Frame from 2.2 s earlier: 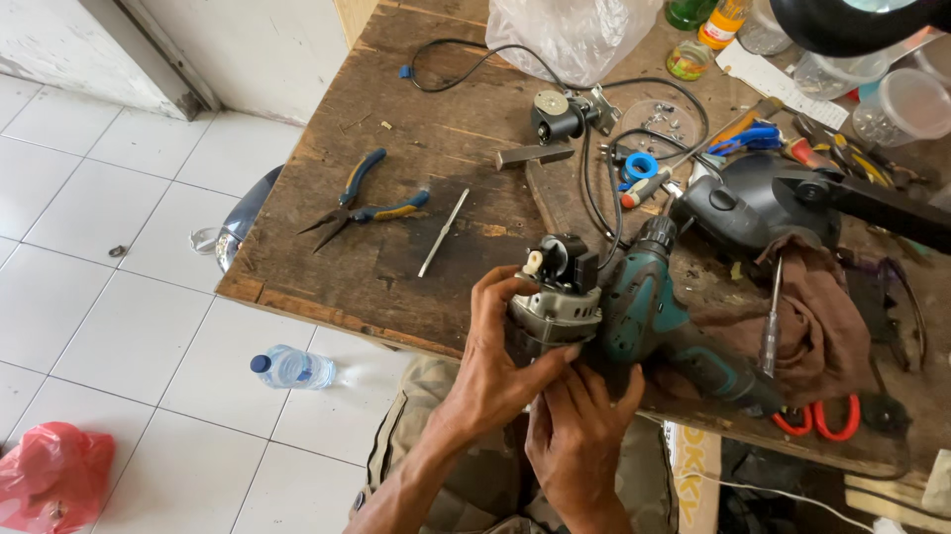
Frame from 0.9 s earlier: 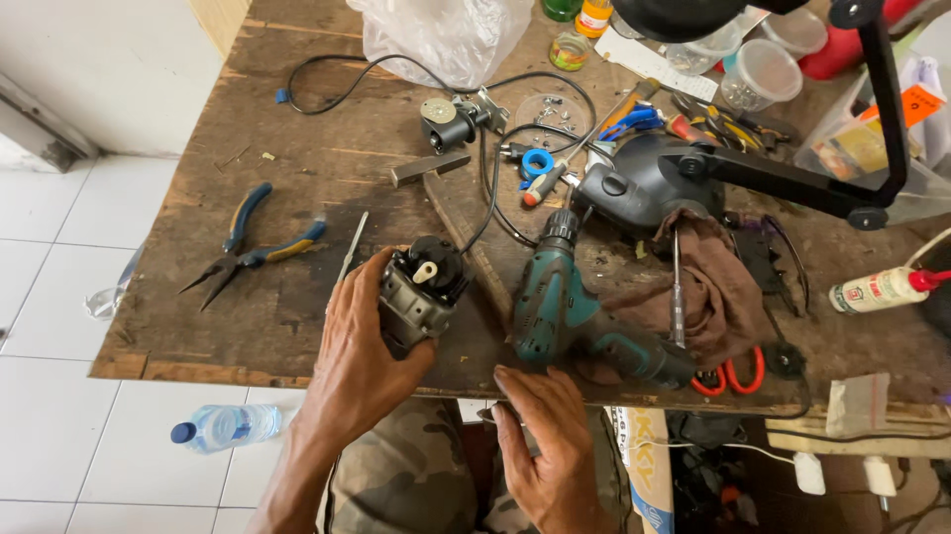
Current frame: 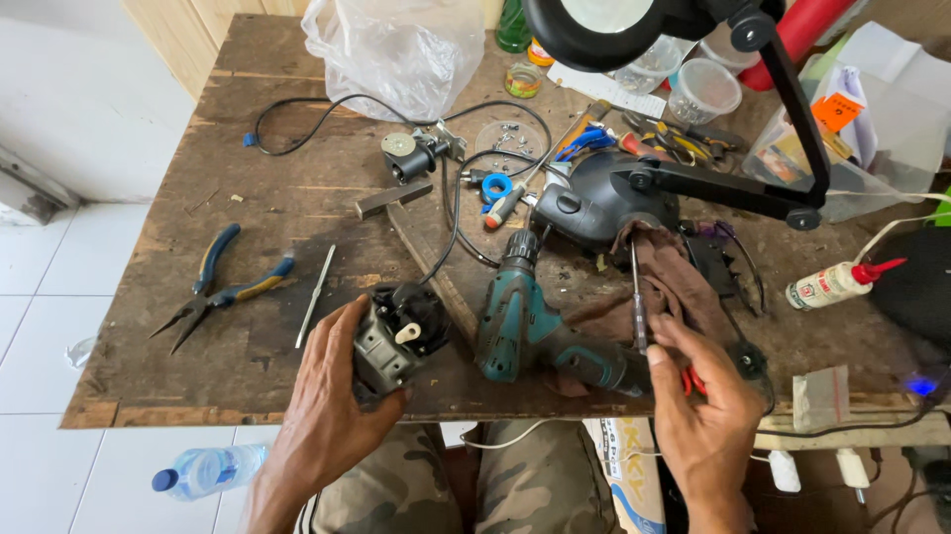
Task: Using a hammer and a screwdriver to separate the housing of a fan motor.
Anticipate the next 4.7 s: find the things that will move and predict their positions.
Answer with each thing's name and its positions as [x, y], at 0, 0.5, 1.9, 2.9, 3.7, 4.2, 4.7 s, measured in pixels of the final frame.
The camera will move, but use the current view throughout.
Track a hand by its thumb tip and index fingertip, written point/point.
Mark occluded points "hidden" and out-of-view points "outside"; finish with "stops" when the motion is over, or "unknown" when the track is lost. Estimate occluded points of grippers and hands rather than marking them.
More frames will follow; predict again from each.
metal fan motor: [395, 341] [383, 341] [370, 339] [380, 336] [422, 361] [416, 360] [426, 362]
slip-joint pliers with gold patterned handles: [663, 136] [663, 136] hidden [572, 381] [476, 423] [472, 424] [481, 424]
left hand: [400, 396]/[362, 299] [401, 396]/[351, 306] [392, 383]/[337, 309] [401, 383]/[352, 315] [434, 412]/[385, 330] [426, 411]/[374, 334] [435, 408]/[384, 336]
right hand: [658, 351]/[662, 320] [602, 248]/[602, 221] [658, 79]/[654, 94] [583, 376]/[570, 302] [476, 442]/[481, 403] [473, 443]/[484, 401] [485, 443]/[493, 435]

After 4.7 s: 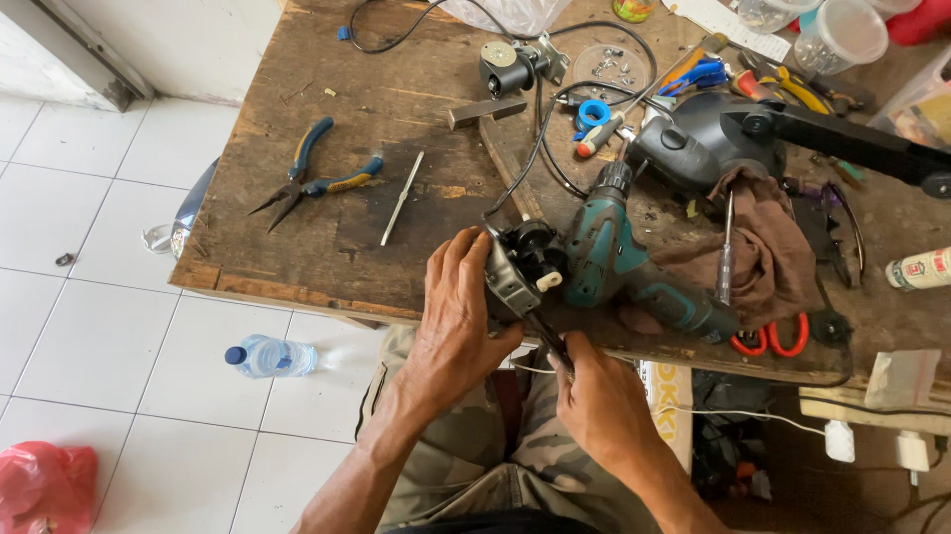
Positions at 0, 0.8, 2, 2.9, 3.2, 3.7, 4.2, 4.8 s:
metal fan motor: [519, 271] [468, 239] [473, 238] [491, 239] [497, 243] [500, 218] stops
teal cordless drill: [614, 255] [614, 255] [614, 255] [614, 255] [612, 244] [653, 234] [656, 354] [592, 378]
slip-joint pliers with gold patterned handles: [553, 344] [558, 314] [662, 253] [673, 234] stops
left hand: [518, 318]/[485, 238] [498, 276]/[433, 221] [500, 294]/[495, 222] [518, 276]/[503, 216] [520, 280]/[500, 217] [532, 253]/[500, 198] [541, 250]/[501, 188] [543, 247]/[503, 195]
right hand: [554, 362]/[561, 357] [546, 332]/[542, 335] [639, 275]/[658, 237] [739, 296]/[745, 281] [632, 312]/[647, 244] [626, 276]/[672, 206] [595, 380]/[595, 359] [552, 391]/[587, 353]

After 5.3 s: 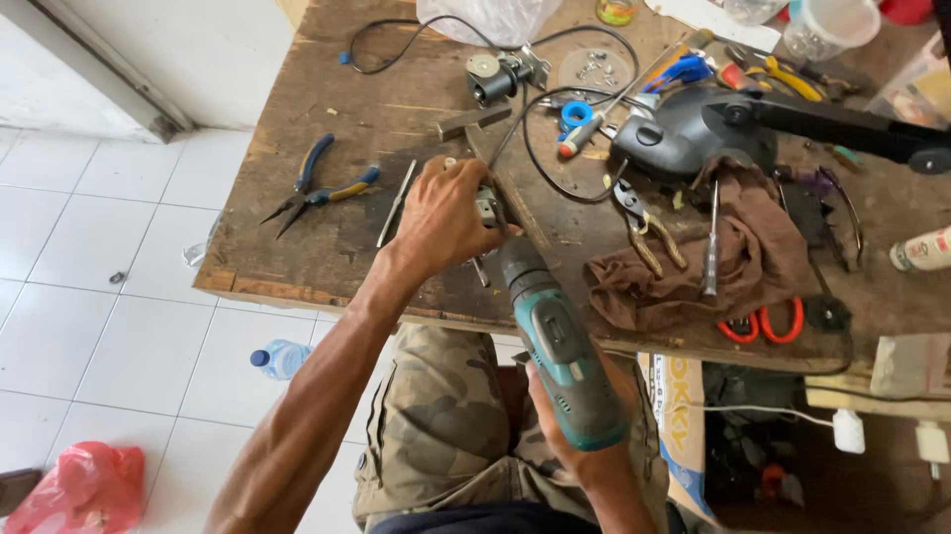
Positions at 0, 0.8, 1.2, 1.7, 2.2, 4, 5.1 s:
metal fan motor: [486, 209] [484, 211] [479, 203] [483, 206] [484, 208] [471, 180] [471, 198]
teal cordless drill: [560, 353] [552, 361] [566, 334] [568, 338] [561, 344] [556, 310] [554, 327]
left hand: [519, 234]/[482, 185] [517, 237]/[477, 194] [512, 225]/[477, 181] [521, 227]/[486, 185] [520, 223]/[488, 186] [507, 203]/[486, 175] [507, 207]/[479, 175]
right hand: [533, 364]/[548, 335] [537, 379]/[546, 333] [537, 352]/[546, 345] [534, 354]/[548, 311] [543, 361]/[552, 307] [589, 312]/[552, 289] [531, 340]/[539, 319]

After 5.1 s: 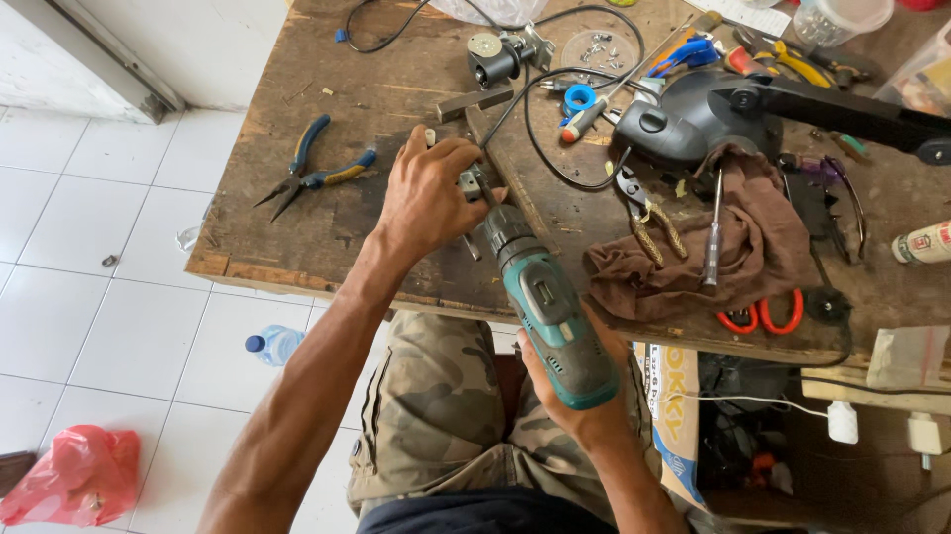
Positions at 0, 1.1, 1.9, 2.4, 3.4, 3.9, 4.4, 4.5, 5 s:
metal fan motor: [470, 182] [458, 174] [458, 166] [459, 170] [454, 166] [460, 164] [448, 169] [445, 170] [432, 180]
teal cordless drill: [551, 316] [545, 298] [530, 288] [536, 288] [518, 290] [539, 278] [518, 297] [511, 308] [488, 339]
left hand: [506, 193]/[478, 158] [497, 190]/[467, 156] [479, 161]/[460, 143] [485, 172]/[462, 142] [493, 160]/[464, 141] [480, 165]/[468, 138] [484, 176]/[455, 134] [482, 182]/[451, 138] [467, 208]/[434, 147]
right hand: [527, 329]/[536, 308] [516, 320]/[529, 304] [512, 307]/[519, 264] [511, 303]/[520, 297] [514, 301]/[518, 243] [514, 291]/[519, 268] [504, 308]/[520, 262] [506, 318]/[520, 264] [501, 331]/[508, 294]

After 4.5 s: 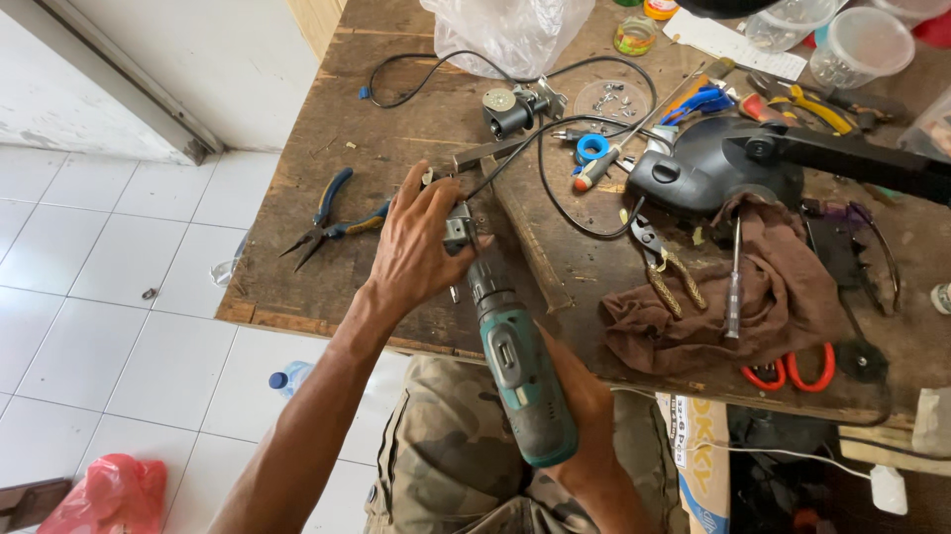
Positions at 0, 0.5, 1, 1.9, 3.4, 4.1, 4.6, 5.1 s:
metal fan motor: [458, 230] [446, 238] [448, 232] [452, 234] [461, 248] [456, 266] [458, 261] [450, 272]
teal cordless drill: [520, 371] [489, 384] [482, 378] [509, 399] [591, 384] [571, 266] [564, 279] [564, 279]
left hand: [494, 241]/[464, 199] [479, 265]/[448, 208] [461, 211]/[453, 196] [457, 211]/[461, 212] [458, 216]/[474, 214] [454, 235]/[454, 214] [447, 230]/[444, 211] [477, 303]/[445, 228]
right hand: [516, 380]/[529, 326] [512, 390]/[519, 353] [506, 389]/[516, 348] [501, 399]/[510, 364] [606, 363]/[583, 346] [580, 301]/[582, 257] [476, 329]/[484, 335] [487, 317]/[498, 342]

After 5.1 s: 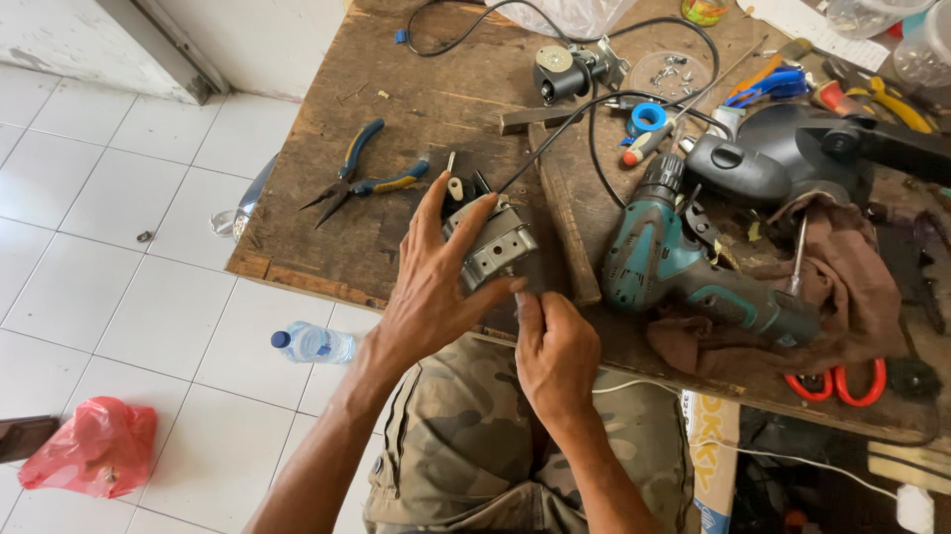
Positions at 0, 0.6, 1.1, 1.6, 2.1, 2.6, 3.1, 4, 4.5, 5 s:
metal fan motor: [492, 242] [492, 222] [458, 190] [449, 192] [449, 201] [458, 208] [468, 213] [493, 250] [478, 235] [453, 251]
wooden-handled hammer: [559, 196] [546, 167] [594, 259] [606, 279] [834, 432] [748, 347] [710, 393] [608, 287] [564, 253] [539, 242]
left hand: [522, 279]/[494, 193] [526, 239]/[485, 174] [405, 152]/[456, 174] [405, 158]/[443, 174] [396, 171]/[442, 177] [399, 176]/[462, 180] [421, 180]/[466, 186] [530, 278]/[456, 203] [516, 268]/[469, 195] [493, 280]/[420, 228]
right hand: [525, 295]/[532, 322] [546, 233]/[558, 193] [602, 304]/[574, 267] [571, 366]/[579, 326] [721, 436]/[723, 379] [656, 405]/[657, 363] [609, 408]/[626, 372] [594, 342]/[577, 334] [582, 333]/[598, 257] [508, 302]/[520, 344]

